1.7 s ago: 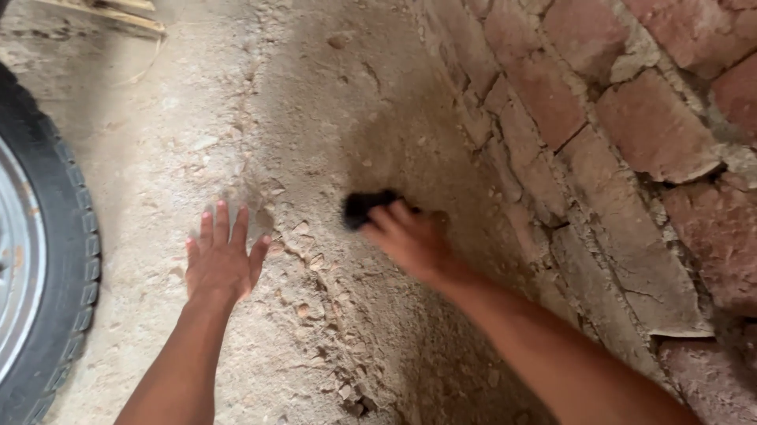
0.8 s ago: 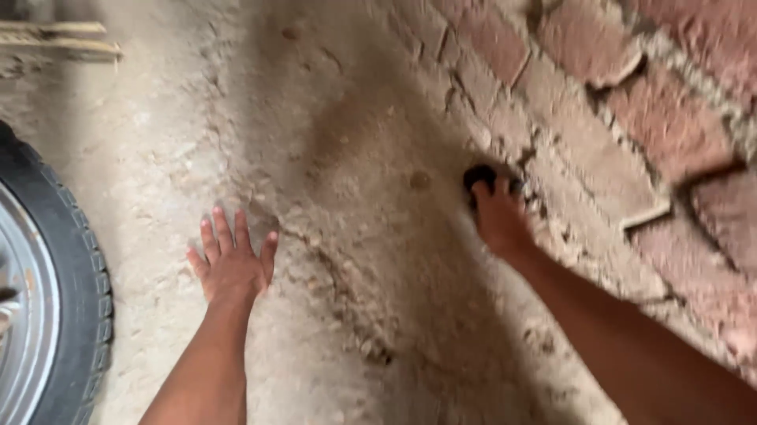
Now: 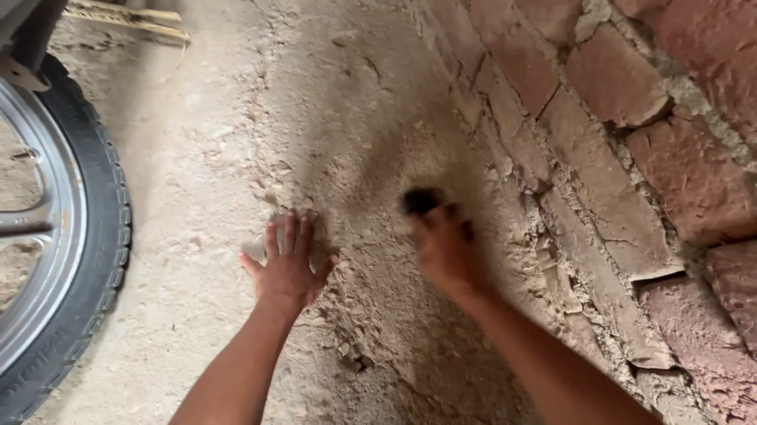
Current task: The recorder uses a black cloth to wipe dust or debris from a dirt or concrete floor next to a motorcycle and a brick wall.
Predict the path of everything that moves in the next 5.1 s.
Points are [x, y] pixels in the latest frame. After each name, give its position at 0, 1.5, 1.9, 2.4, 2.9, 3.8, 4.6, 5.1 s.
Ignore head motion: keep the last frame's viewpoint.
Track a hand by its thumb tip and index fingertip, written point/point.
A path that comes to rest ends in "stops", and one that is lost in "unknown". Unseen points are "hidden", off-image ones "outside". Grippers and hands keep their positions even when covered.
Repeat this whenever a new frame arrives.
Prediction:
black cloth: [428, 207] [374, 252] [462, 218] [492, 198] [413, 206] [418, 188] [354, 219] [452, 183]
right hand: [419, 227]/[406, 209] [376, 278]/[367, 252] [443, 232]/[435, 221] [484, 226]/[468, 207] [404, 218]/[403, 209] [433, 218]/[404, 197] [367, 230]/[356, 221] [459, 210]/[448, 193]

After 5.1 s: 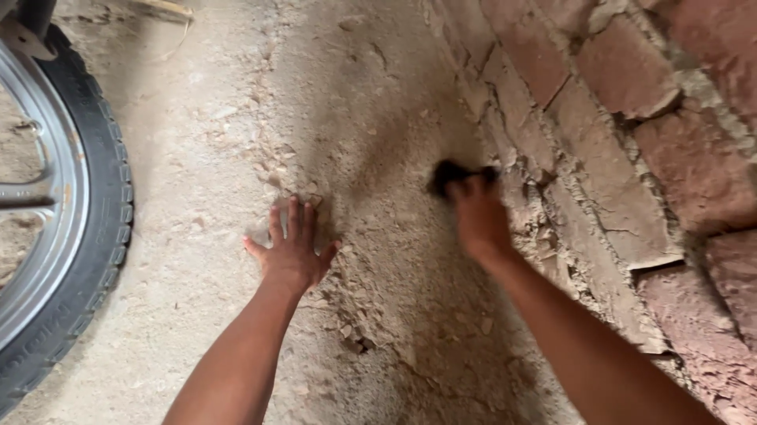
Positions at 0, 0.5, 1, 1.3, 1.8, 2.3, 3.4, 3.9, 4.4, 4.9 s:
black cloth: [458, 178] [487, 200] [460, 228] [455, 220] [496, 223] [423, 201] [357, 248] [392, 264] [363, 243] [302, 227]
left hand: [340, 246]/[312, 206] [340, 246]/[311, 206] [340, 247]/[312, 206] [384, 268]/[390, 219] [487, 257]/[483, 229] [414, 228]/[420, 192] [350, 247]/[356, 241] [376, 291]/[401, 267] [344, 275]/[341, 232] [292, 248]/[283, 224]
right hand: [463, 206]/[453, 188] [493, 239]/[470, 210] [470, 256]/[443, 237] [454, 260]/[448, 215] [517, 205]/[517, 178] [500, 192]/[500, 191] [509, 237]/[500, 206] [460, 253]/[494, 193] stops

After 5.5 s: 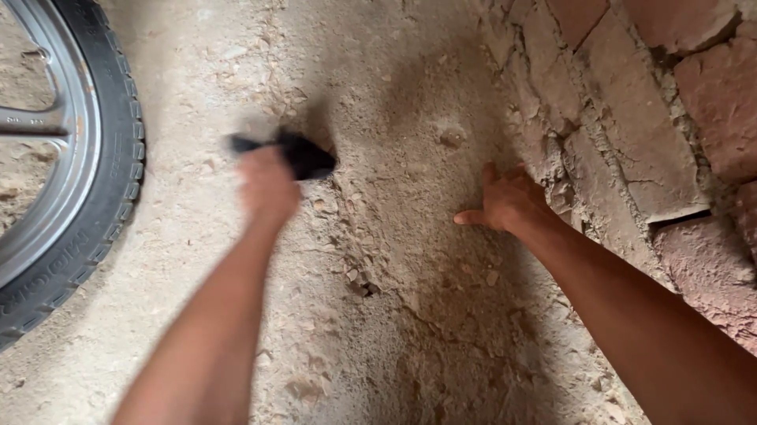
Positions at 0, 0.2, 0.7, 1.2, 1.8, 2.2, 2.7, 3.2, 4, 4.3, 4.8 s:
black cloth: [290, 155] [397, 182] [313, 146] [243, 156] [361, 203] [286, 212] [213, 265] [237, 232] [153, 261] [294, 257] [234, 301]
left hand: [282, 183]/[269, 155] [368, 212]/[395, 176] [304, 174]/[299, 144] [237, 174]/[227, 156] [327, 215]/[341, 188] [287, 240]/[271, 226] [223, 291]/[175, 279] [239, 265]/[227, 234] [154, 303]/[162, 240] [292, 283]/[321, 255] [248, 319]/[265, 299]
right hand: [458, 220]/[494, 160] [457, 221]/[494, 161] [462, 224]/[490, 155] [462, 225]/[490, 158] [462, 223]/[488, 158] [413, 227]/[415, 158] [379, 224]/[350, 181] [371, 229]/[350, 182] [373, 256]/[356, 180] [374, 255]/[353, 179] [376, 251]/[361, 179]

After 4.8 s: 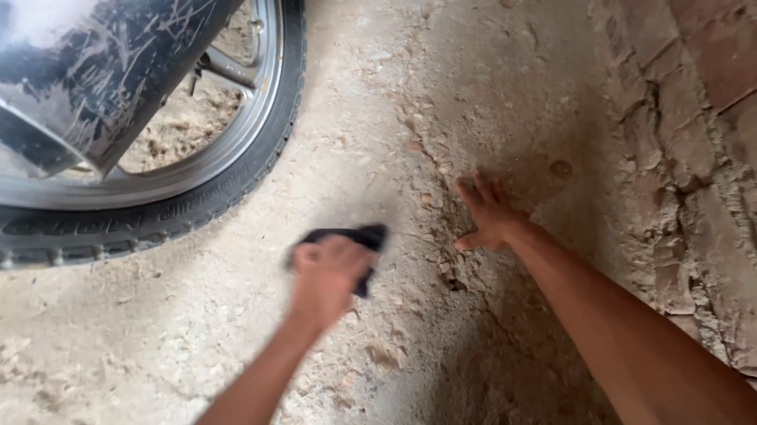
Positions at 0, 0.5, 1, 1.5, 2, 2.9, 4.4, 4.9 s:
black cloth: [349, 248] [299, 201] [381, 179] [410, 179] [437, 204] [536, 178] [478, 215] [539, 191]
left hand: [356, 266]/[372, 254] [295, 232]/[309, 194] [392, 208]/[370, 166] [361, 243]/[329, 194] [364, 240]/[330, 186] stops
right hand: [460, 248]/[462, 181] [458, 243]/[463, 180] [469, 217]/[458, 173] [425, 225]/[409, 200] [463, 238]/[441, 227] [521, 217]/[507, 190] [494, 256]/[470, 233] [512, 233]/[517, 202]

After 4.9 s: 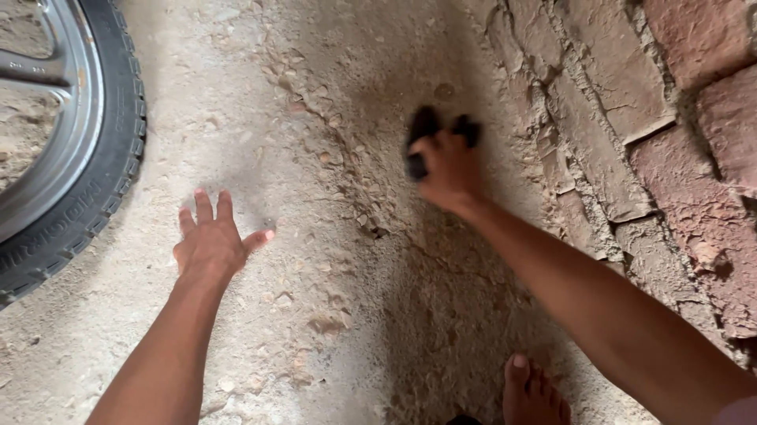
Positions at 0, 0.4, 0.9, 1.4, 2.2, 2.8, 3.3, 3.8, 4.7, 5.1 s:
black cloth: [434, 136] [495, 128] [395, 148] [442, 171] [381, 189] [447, 206] [496, 171] [530, 201] [445, 235] [484, 228]
left hand: [274, 236]/[222, 190] [273, 234]/[223, 190] [273, 237]/[223, 191] [272, 234]/[223, 190] [263, 241]/[209, 196] [244, 260]/[208, 222] [277, 272]/[260, 223] [298, 287]/[252, 222] stops
right hand: [423, 184]/[418, 152] [461, 155]/[473, 134] [409, 188]/[393, 157] [409, 187]/[419, 182] [387, 232]/[375, 202] [422, 250]/[415, 209] [473, 205]/[478, 171] [519, 238]/[512, 204] [419, 264]/[417, 251] [453, 266]/[460, 230]

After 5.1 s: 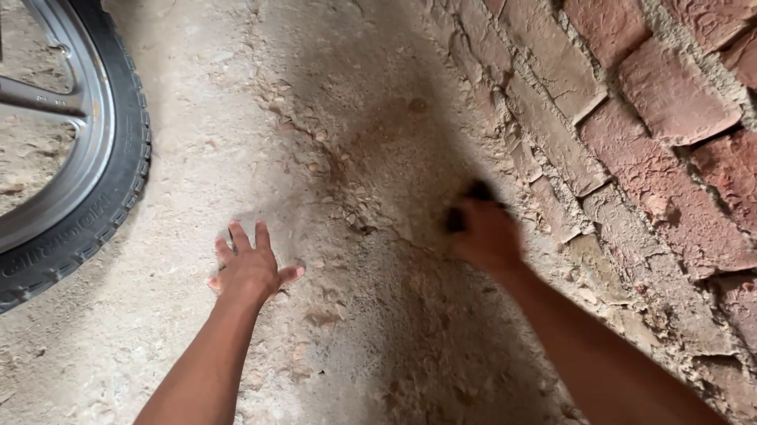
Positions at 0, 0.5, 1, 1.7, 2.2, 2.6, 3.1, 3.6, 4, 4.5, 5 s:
black cloth: [473, 204] [413, 219] [445, 214] [406, 238] [523, 210] [421, 226] [361, 239] [301, 226] [267, 217] [347, 242] [228, 243]
left hand: [304, 274]/[260, 222] [305, 294]/[270, 219] [305, 302]/[272, 223] [306, 304]/[272, 228] [309, 302]/[272, 228] [310, 304]/[276, 229] [331, 292]/[281, 209] [326, 266]/[315, 215] [250, 242]/[270, 221] [334, 280]/[348, 247] [240, 286]/[239, 248]
right hand: [448, 242]/[452, 209] [402, 262]/[395, 231] [414, 246]/[420, 210] [389, 275]/[387, 232] [509, 243]/[514, 207] [410, 275]/[409, 232] [346, 265]/[348, 230] [383, 272]/[382, 212] [401, 289]/[391, 209] stops

